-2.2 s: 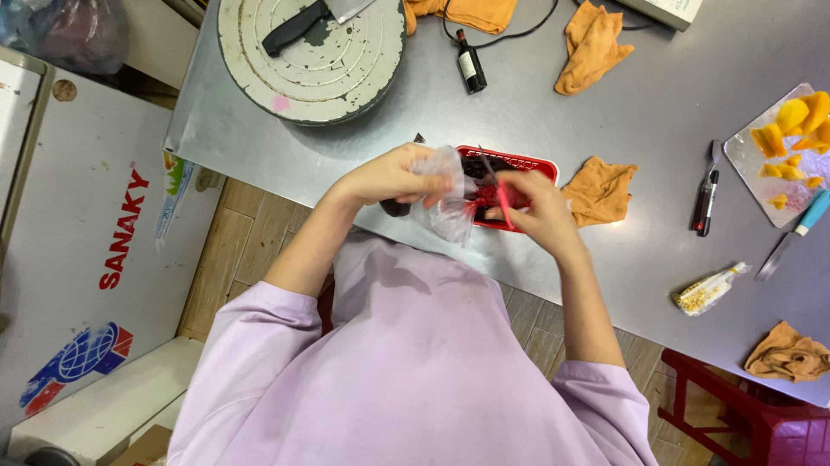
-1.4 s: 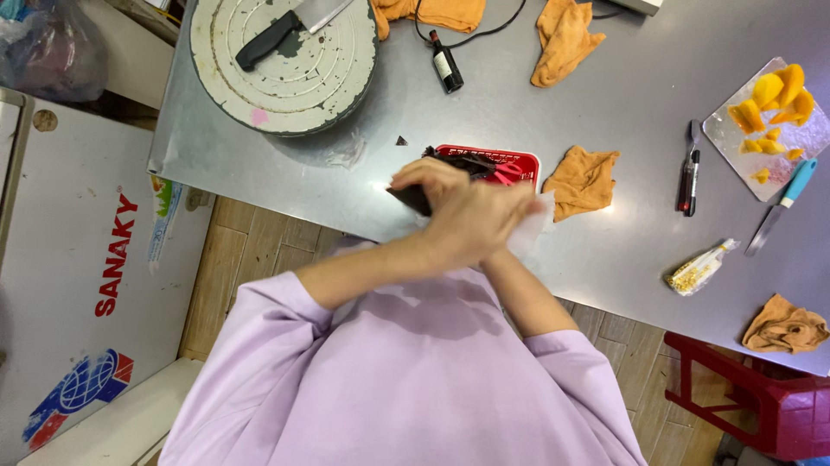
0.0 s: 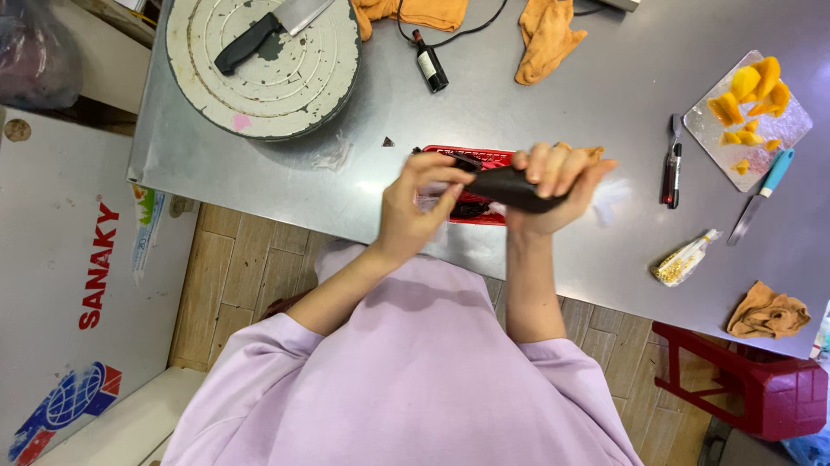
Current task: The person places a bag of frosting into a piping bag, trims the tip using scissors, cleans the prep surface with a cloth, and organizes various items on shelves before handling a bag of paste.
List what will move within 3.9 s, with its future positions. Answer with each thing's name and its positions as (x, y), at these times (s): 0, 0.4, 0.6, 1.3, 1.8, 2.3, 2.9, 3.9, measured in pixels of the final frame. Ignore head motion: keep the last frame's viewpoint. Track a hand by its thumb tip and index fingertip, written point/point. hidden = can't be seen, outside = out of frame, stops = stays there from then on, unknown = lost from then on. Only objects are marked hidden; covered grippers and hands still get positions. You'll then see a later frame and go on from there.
pink-handled scissors: (496, 168) (496, 168) (496, 168) (496, 168) (506, 174) (516, 179) (613, 192) (520, 153)
dark chocolate piping bag: (512, 188) (481, 187) (451, 185) (410, 132) (485, 166) (474, 170) (484, 170) (494, 157)
left hand: (463, 187)/(451, 162) (473, 209)/(468, 164) (442, 181)/(461, 191) (423, 156)/(403, 127) (482, 189)/(480, 150) (449, 200)/(461, 168) (475, 182)/(474, 167) (478, 141)/(481, 117)
right hand: (614, 166)/(562, 191) (516, 166)/(488, 128) (479, 188)/(466, 149) (481, 213)/(481, 177) (490, 187)/(495, 185) (513, 180)/(523, 185) (615, 189)/(607, 185) (487, 163)/(506, 144)

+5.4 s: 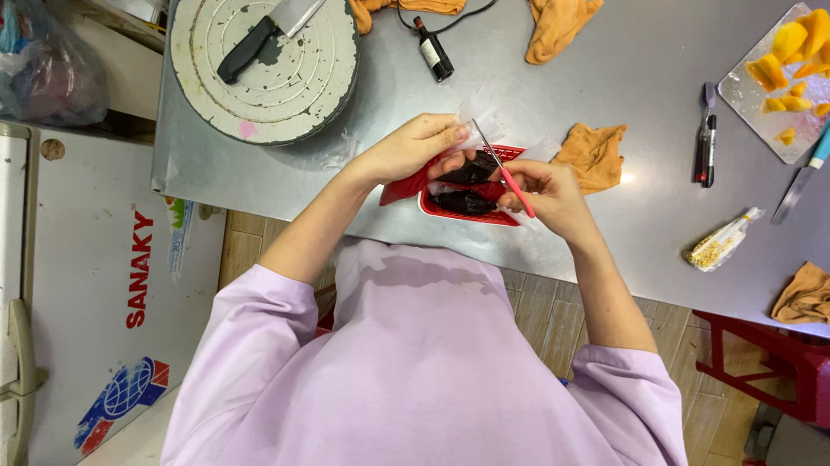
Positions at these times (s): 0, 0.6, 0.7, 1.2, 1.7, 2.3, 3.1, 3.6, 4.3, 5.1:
pink-handled scissors: (503, 172) (498, 170) (499, 168) (500, 165) (530, 145) (552, 160) (613, 186) (555, 170) (543, 144) (623, 159)
dark chocolate piping bag: (471, 168) (471, 168) (471, 168) (471, 168) (471, 168) (471, 168) (463, 172) (487, 165) (482, 147) hidden
red piping bag: (410, 183) (398, 178) (403, 178) (402, 166) (433, 151) (476, 136) (530, 179) stops
left hand: (466, 130)/(469, 157) (472, 146)/(450, 162) (475, 149)/(448, 160) (473, 153)/(447, 155) (465, 72)/(467, 93) (481, 150)/(482, 131) (527, 176)/(518, 154) (519, 133)/(516, 137) (516, 125)/(504, 135) (507, 158)/(497, 148)
right hand: (496, 200)/(495, 178) (492, 215)/(481, 177) (491, 213)/(486, 165) (491, 204)/(482, 175) (496, 183)/(503, 128) (512, 163)/(543, 130) (566, 190)/(596, 167) (538, 196)/(539, 154) (522, 166)/(521, 159) (590, 166)/(594, 149)

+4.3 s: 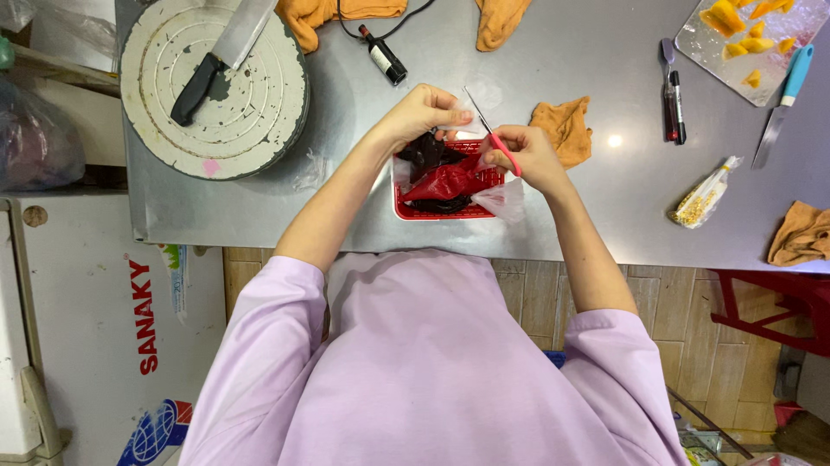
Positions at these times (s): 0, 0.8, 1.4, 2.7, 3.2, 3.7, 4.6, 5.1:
pink-handled scissors: (494, 136) (575, 139) (527, 199) (552, 137) (553, 149) (568, 153) stops
dark chocolate piping bag: (425, 153) hidden hidden hidden hidden hidden (444, 202) (444, 202)
dark chocolate piping bag: (442, 205) (442, 205) (449, 191) (430, 196) (466, 197) (458, 211) (452, 220) (452, 220)
clear plastic scrap: (418, 114) (418, 114) (418, 114) (418, 114) (418, 114) (418, 114) (441, 98) (316, 146)
clear plastic scrap: hidden (485, 105) (485, 105) (485, 105) (485, 105) (485, 109) (464, 105) (340, 148)
left hand: (470, 119)/(462, 130) (470, 152)/(459, 142) (478, 154)/(479, 167) (482, 168)/(486, 143) (479, 201)/(463, 154) (469, 191)/(483, 171) (329, 183)/(311, 156) (306, 195)/(308, 189)
right hand: (484, 158)/(484, 150) (552, 147)/(554, 128) (511, 229)/(514, 182) (522, 155)/(536, 131) (556, 163)/(568, 145) (507, 124)/(502, 106) (472, 99)/(472, 73) (364, 143)/(353, 130)

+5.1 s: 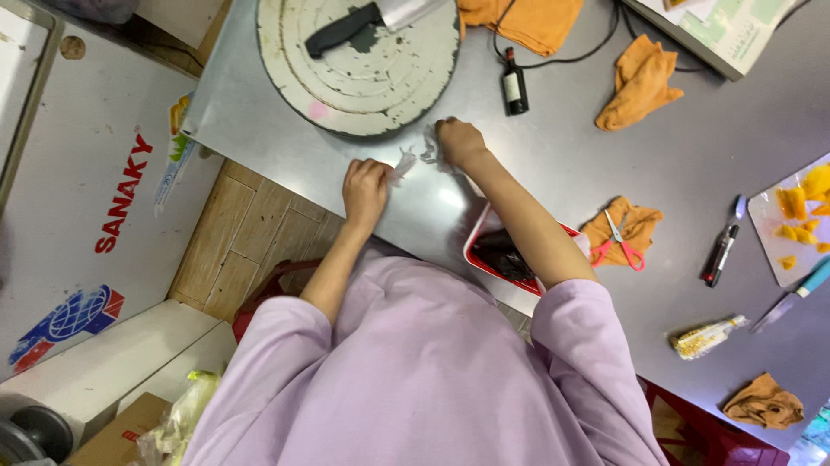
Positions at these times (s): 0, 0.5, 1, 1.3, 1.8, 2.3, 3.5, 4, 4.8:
clear plastic scrap: (401, 166) (339, 121) hidden hidden hidden hidden hidden hidden hidden
clear plastic scrap: (432, 145) (441, 121) hidden hidden hidden hidden hidden hidden hidden
clear plastic scrap: (434, 148) (444, 124) hidden hidden hidden hidden hidden hidden hidden
left hand: (384, 176)/(388, 171) (332, 132)/(337, 124) outside outside outside outside outside outside outside
right hand: (449, 150)/(446, 133) (458, 141)/(465, 114) outside outside outside outside outside outside (501, 83)/(512, 66)

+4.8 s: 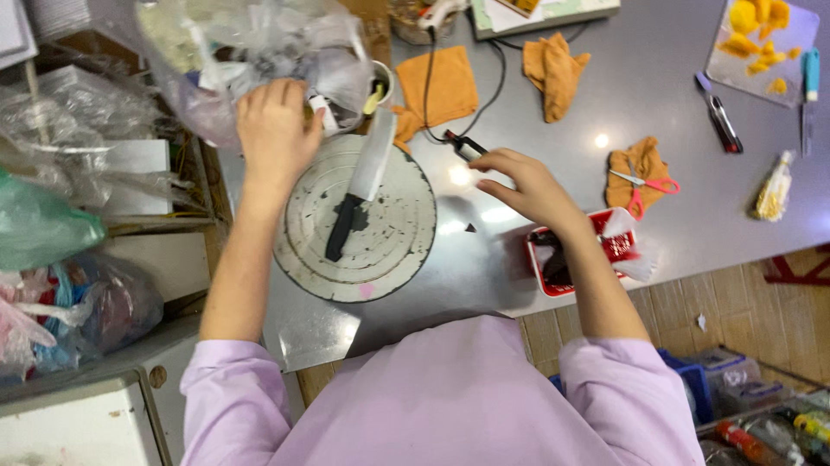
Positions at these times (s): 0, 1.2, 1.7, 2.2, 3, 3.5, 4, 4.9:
pink-handled scissors: (642, 186) (661, 176) (684, 145) (674, 145) stops
red basket with white rim: (584, 252) (584, 252) (584, 252) (584, 252) (576, 261) (562, 264) (534, 261) (768, 398)
dark chocolate piping bag: hidden (561, 258) (561, 258) (561, 258) (561, 258) (550, 260) (521, 257) (764, 384)
dark chocolate piping bag: hidden (567, 279) (567, 279) (567, 279) (567, 279) (551, 283) (520, 278) (743, 400)
red piping bag: hidden (602, 261) (602, 261) (602, 261) (602, 261) (592, 274) (562, 276) (800, 435)
orange cloth: (554, 74) (533, 147) (530, 156) (531, 156) stops
clear plastic trash bag: (259, 65) (309, 113) (309, 113) (309, 113) (309, 113) (309, 113) (309, 113) hidden
left hand: (322, 114)/(305, 97) (542, 172)/(541, 160) (536, 183)/(538, 161) (542, 183)/(541, 158) (474, 234)/(472, 224) (472, 231)/(470, 220) (311, 120)/(303, 108) (759, 360)/(744, 348)
right hand: (485, 185)/(481, 167) (662, 182)/(666, 163) (694, 168)/(698, 155) (681, 185)/(681, 176) (621, 258)/(609, 254) (610, 271)/(600, 269) (579, 273)/(569, 271) (787, 437)/(775, 422)

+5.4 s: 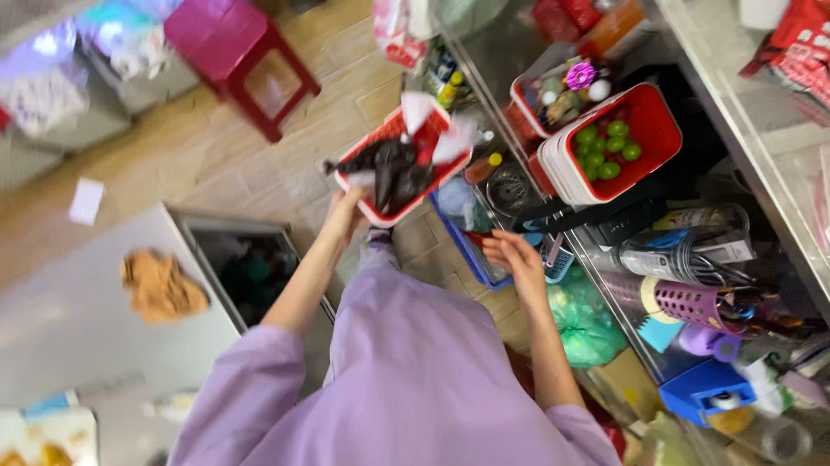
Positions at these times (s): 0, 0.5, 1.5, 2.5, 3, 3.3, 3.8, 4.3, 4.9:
red basket with white rim: (399, 160) outside outside outside outside outside outside hidden hidden
dark chocolate piping bag: (390, 166) outside outside outside outside outside hidden hidden hidden
dark chocolate piping bag: (411, 183) (480, 4) outside hidden hidden hidden hidden hidden hidden
red basket of ornaments: (560, 93) (560, 93) (519, 52) (509, 29) (508, 32) (508, 32) (508, 32) (508, 32) hidden
stack of red baskets with green fruit: (610, 146) (610, 146) (590, 153) (551, 93) (547, 88) stops
black printed tote bag: (674, 194) (674, 194) (674, 194) (674, 194) (674, 194) (674, 194) (626, 191) (657, 241) (522, 409)
left hand: (362, 190)/(369, 190) (441, 3)/(441, 2) (481, 63)/(486, 70) (471, 16)/(465, 5) (454, 49)/(451, 12) (411, 151)/(413, 134) (651, 178)/(670, 158) (536, 200)/(538, 205) (534, 350)/(532, 327)
right hand: (504, 241)/(494, 232) (466, 235)/(463, 227) (580, 185)/(570, 185) (536, 118)/(543, 128) (533, 136)/(537, 146) (564, 245)/(554, 243) (555, 317)/(540, 310) (561, 330)/(551, 312) (517, 325)/(532, 300)

